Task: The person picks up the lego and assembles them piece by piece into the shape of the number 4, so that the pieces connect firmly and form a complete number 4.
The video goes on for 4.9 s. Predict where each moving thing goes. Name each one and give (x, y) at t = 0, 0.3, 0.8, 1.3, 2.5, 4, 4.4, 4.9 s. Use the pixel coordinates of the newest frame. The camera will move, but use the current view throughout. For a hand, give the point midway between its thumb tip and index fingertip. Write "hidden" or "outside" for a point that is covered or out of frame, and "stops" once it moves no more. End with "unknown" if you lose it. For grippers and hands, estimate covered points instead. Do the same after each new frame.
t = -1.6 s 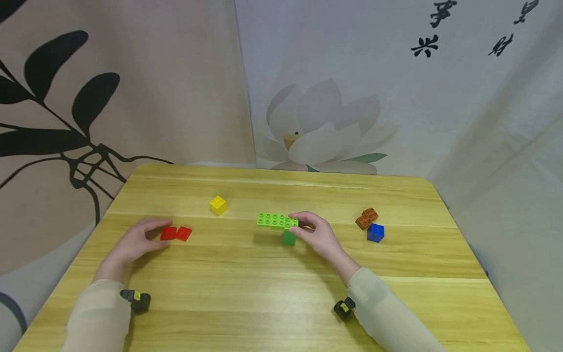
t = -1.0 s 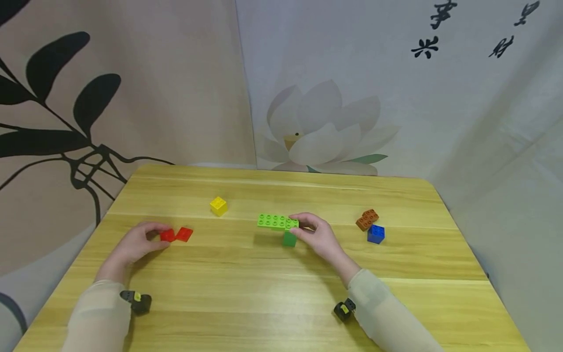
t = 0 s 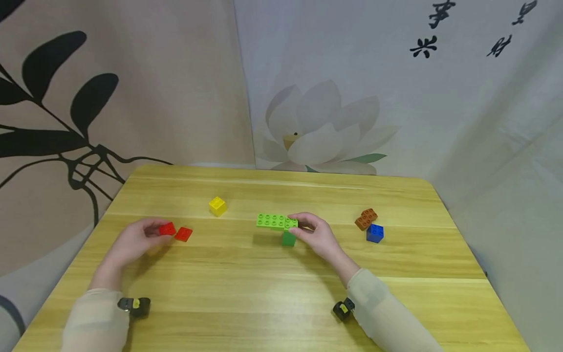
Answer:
flat red square lego plate: (167, 229) (187, 226) (223, 232) (250, 232) (266, 230) stops
left hand: (167, 230) (186, 227) (222, 233) (247, 232) (262, 221) stops

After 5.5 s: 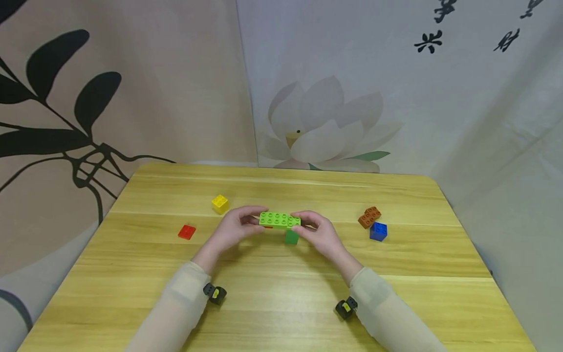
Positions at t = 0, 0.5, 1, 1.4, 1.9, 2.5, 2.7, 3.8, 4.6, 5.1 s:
flat red square lego plate: (186, 232) (186, 232) (186, 232) (186, 232) (186, 232) (187, 232) (187, 232) (188, 234) (189, 232) (199, 228)
left hand: (261, 219) (243, 218) (209, 215) (187, 216) (182, 224) (183, 227) (183, 227) (185, 233) (187, 232) (197, 228)

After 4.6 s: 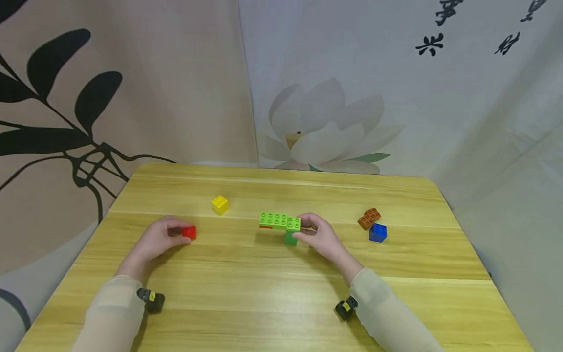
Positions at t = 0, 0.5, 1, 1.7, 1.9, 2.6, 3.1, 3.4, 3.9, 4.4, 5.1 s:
flat red square lego plate: (189, 233) (199, 228) (222, 218) (265, 217) (274, 218) (292, 219) stops
left hand: (187, 232) (196, 228) (219, 218) (262, 218) (271, 218) (289, 220) stops

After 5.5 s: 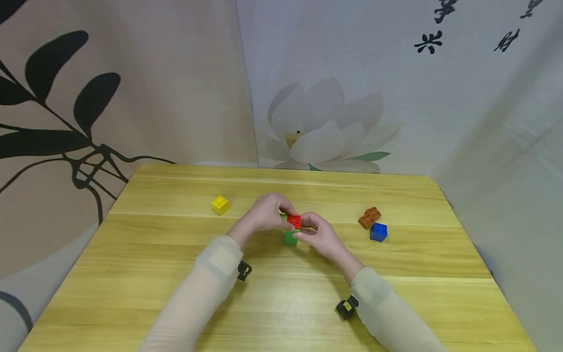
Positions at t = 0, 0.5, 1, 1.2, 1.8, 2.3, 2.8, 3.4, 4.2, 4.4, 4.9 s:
yellow square lego brick: (220, 204) (220, 204) (220, 204) (220, 204) (220, 204) (220, 204) (220, 204) (219, 204) (231, 199) (239, 195) (260, 197)
left hand: (291, 223) (288, 217) (262, 200) (248, 196) (219, 193) (213, 200) (215, 202) (215, 205) (227, 198) (234, 194) (254, 195)

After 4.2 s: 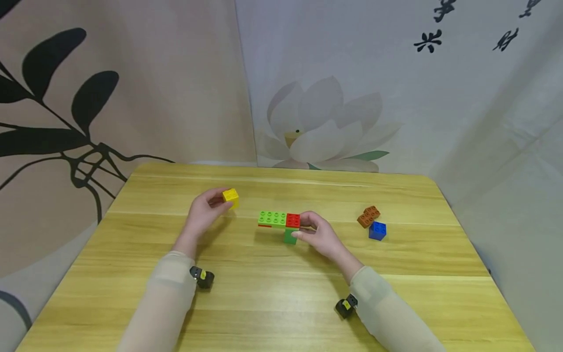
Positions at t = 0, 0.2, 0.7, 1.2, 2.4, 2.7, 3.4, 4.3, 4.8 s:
yellow square lego brick: (230, 198) (238, 194) (259, 196) (282, 203) (295, 212) stops
left hand: (226, 197) (233, 193) (253, 194) (276, 201) (289, 212) stops

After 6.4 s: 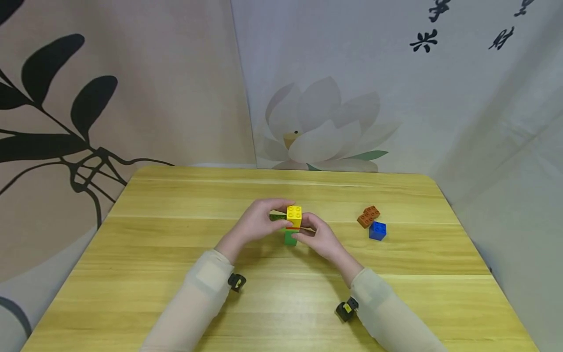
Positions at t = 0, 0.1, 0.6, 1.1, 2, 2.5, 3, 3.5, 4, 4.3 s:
left hand: (288, 214) (288, 214) (286, 212) (259, 211) (258, 220) stops
right hand: (288, 227) (289, 227) (288, 226) (306, 223) (352, 220) (368, 220) (377, 220) (377, 223) stops

